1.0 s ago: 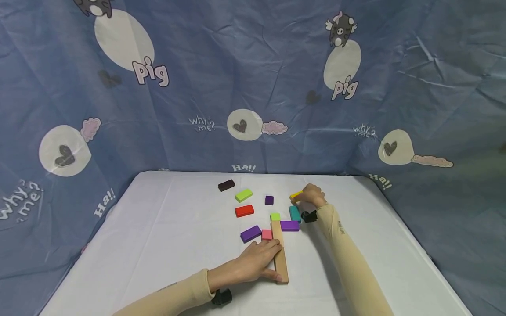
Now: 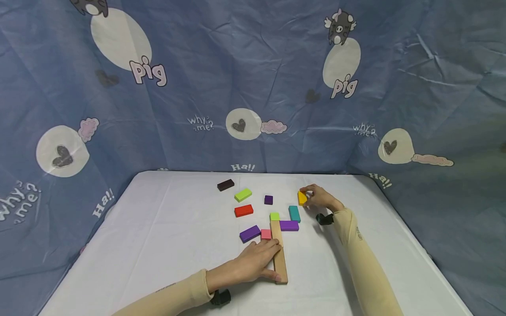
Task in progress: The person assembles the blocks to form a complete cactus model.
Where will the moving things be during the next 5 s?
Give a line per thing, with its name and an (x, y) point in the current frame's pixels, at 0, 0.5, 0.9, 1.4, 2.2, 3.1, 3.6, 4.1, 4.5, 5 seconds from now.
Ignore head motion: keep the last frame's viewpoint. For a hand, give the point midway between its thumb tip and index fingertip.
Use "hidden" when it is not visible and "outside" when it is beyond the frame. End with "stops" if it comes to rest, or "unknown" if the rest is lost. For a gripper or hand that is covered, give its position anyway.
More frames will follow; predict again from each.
yellow rectangular block: (302, 197) (302, 198) (302, 198) (297, 196) (292, 197) stops

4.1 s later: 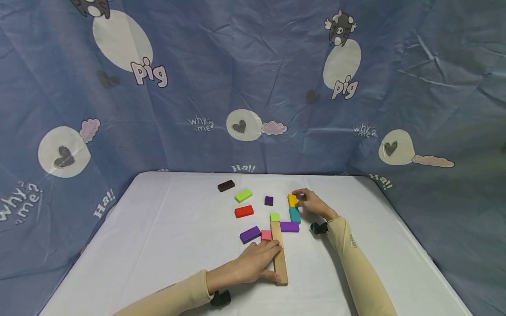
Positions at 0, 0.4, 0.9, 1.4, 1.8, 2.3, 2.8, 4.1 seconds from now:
left hand: (278, 264) (278, 265) (278, 264) (278, 264) (278, 263) (278, 244) (266, 198) (262, 199)

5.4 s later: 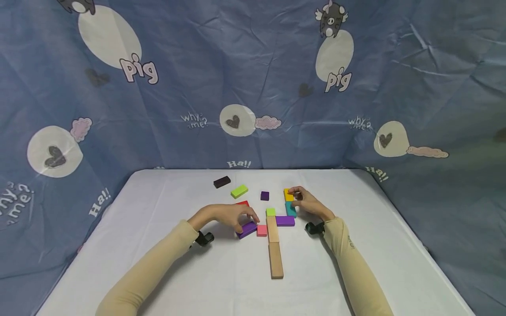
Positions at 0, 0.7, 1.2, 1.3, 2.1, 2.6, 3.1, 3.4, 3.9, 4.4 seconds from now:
purple rectangular block: (247, 229) (247, 227) (246, 223) (246, 221) (258, 207) (263, 202) (267, 199) stops
left hand: (244, 228) (242, 227) (242, 222) (242, 220) (254, 206) (259, 200) (263, 198) (266, 198) stops

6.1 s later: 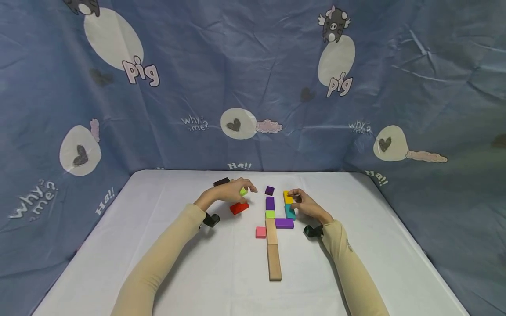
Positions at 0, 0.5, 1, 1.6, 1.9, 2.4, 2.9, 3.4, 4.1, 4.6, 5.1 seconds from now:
red rectangular block: (240, 207) (240, 207) (240, 208) (242, 209) (247, 207) (255, 198) (260, 199) (264, 193) (268, 189) (274, 190) (273, 191)
small dark purple square block: (270, 190) (270, 190) (270, 190) (270, 190) (270, 190) (270, 190) (270, 190) (273, 188) (275, 187) (281, 187) (281, 189)
left hand: (245, 196) (234, 203) (234, 208) (237, 209) (241, 206) (250, 198) (253, 198) (258, 192) (262, 188) (269, 189) (267, 189)

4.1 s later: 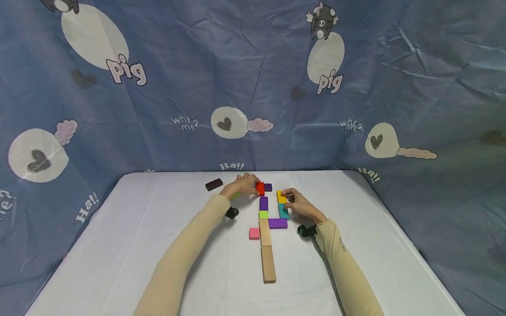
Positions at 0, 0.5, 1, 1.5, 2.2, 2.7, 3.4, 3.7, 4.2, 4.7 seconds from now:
left hand: (255, 188) (262, 189) (260, 189) (259, 190) (259, 190) (257, 190) (257, 190) (257, 190) (261, 184) (267, 185)

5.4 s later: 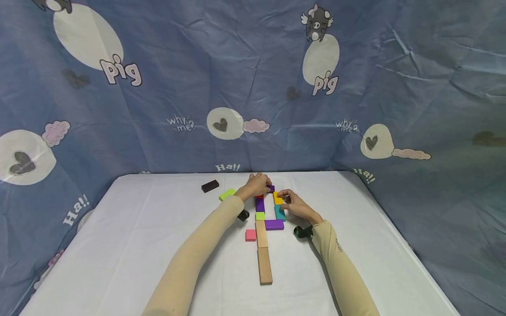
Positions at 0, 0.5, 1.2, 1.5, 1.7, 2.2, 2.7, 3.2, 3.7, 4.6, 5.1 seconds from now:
small dark purple square block: (271, 189) (271, 187) (264, 183) (260, 182) stops
left hand: (266, 188) (267, 187) (259, 182) (254, 181) (254, 181) (253, 181) (253, 182) (253, 182) (251, 179) (224, 192) (222, 194)

